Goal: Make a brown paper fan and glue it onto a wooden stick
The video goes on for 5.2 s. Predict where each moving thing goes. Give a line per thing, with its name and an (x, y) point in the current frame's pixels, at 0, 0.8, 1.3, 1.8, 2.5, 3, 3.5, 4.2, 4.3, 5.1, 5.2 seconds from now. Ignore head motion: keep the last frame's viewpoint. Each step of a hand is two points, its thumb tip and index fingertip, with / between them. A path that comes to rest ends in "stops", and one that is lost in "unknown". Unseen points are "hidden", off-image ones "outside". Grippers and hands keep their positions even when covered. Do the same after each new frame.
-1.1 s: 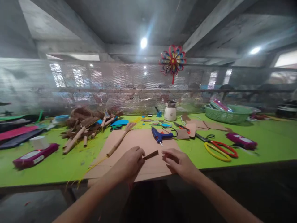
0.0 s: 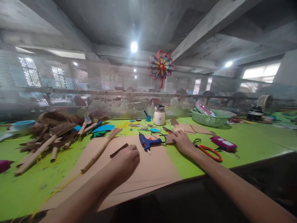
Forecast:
small brown paper square: (171, 139) (139, 140) (143, 149) (140, 150) (140, 150) (140, 151) (140, 154) (140, 155) stops
right hand: (178, 140)/(173, 141) (146, 142)/(145, 144) (146, 141)/(151, 146) (146, 142)/(149, 145) (145, 143)/(145, 144) (145, 144)/(143, 142) (144, 145)/(142, 143) (144, 146)/(142, 145) (144, 147)/(142, 146) (145, 147)/(142, 147) (144, 146)/(144, 149)

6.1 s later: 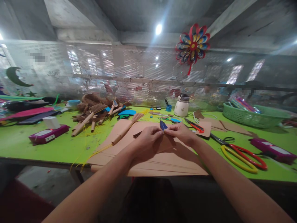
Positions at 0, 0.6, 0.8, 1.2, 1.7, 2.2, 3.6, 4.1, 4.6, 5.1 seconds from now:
small brown paper square: (164, 142) (165, 144) (165, 144) (165, 144) (166, 143) (167, 144) (169, 143) stops
left hand: (165, 133)/(163, 139) (164, 135)/(160, 142) (164, 135)/(161, 141) (165, 134)/(163, 140) (163, 135)/(161, 140) (164, 136)/(162, 141) (165, 138)/(163, 145) (166, 139)/(163, 145) (167, 141)/(162, 145) (165, 138)/(162, 145)

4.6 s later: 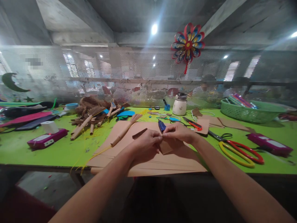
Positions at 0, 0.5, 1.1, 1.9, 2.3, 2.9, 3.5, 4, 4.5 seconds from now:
small brown paper square: (169, 144) (168, 143) (168, 143) (166, 140) (164, 141) (160, 139) (161, 144) (160, 149) (160, 149)
left hand: (165, 140)/(161, 144) (163, 137)/(160, 145) (163, 140)/(160, 144) (160, 135)/(159, 140) (161, 134)/(159, 138) (155, 132)/(154, 134) (155, 147)/(154, 151) (155, 155)/(154, 158) (154, 153)/(154, 156)
right hand: (164, 136)/(165, 138) (163, 134)/(165, 137) (164, 135)/(163, 137) (167, 129)/(167, 131) (165, 131)/(167, 133) (167, 131)/(168, 133) (168, 146)/(168, 152) (166, 155)/(165, 159) (167, 154)/(168, 155)

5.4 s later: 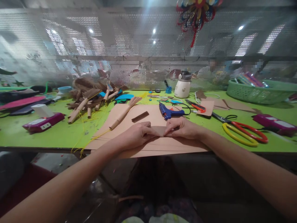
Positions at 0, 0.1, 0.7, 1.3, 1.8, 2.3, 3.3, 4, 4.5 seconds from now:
left hand: (157, 136)/(161, 137) (157, 137)/(161, 138) (158, 139)/(159, 141) (155, 141)/(158, 142) (152, 143)/(158, 141) (152, 143)/(157, 142) (155, 149)/(151, 152) (150, 146)/(147, 150) (143, 146)/(140, 152)
right hand: (167, 136)/(164, 137) (168, 136)/(165, 136) (168, 137)/(163, 138) (171, 140)/(161, 137) (173, 141)/(163, 139) (176, 141)/(167, 140) (169, 145)/(166, 146) (174, 143)/(171, 145) (173, 142)/(176, 147)

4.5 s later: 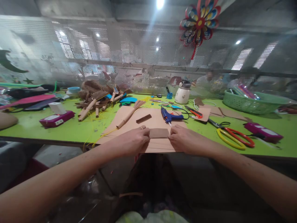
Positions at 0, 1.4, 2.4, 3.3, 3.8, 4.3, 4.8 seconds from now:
small brown paper square: (159, 133) (159, 141) stops
left hand: (147, 143)/(144, 149) (156, 134)/(156, 135) (158, 134)/(158, 136) (152, 134)/(152, 137) stops
right hand: (173, 142)/(176, 147) (163, 135)/(160, 137) (162, 135)/(161, 137) (165, 135)/(167, 137) (168, 136)/(168, 138) stops

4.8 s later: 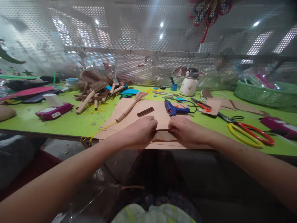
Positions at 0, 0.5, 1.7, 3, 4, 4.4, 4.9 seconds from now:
left hand: (154, 131)/(153, 133) (158, 136)/(156, 138) (163, 131)/(161, 137) (153, 131)/(153, 133) (164, 127)/(168, 126) (162, 129)/(159, 135) (159, 129)/(161, 131)
right hand: (172, 131)/(172, 132) (171, 133)/(172, 135) (169, 131)/(170, 133) (172, 130)/(174, 132) (174, 124)/(174, 128) (163, 129)/(165, 131) (165, 130)/(164, 132)

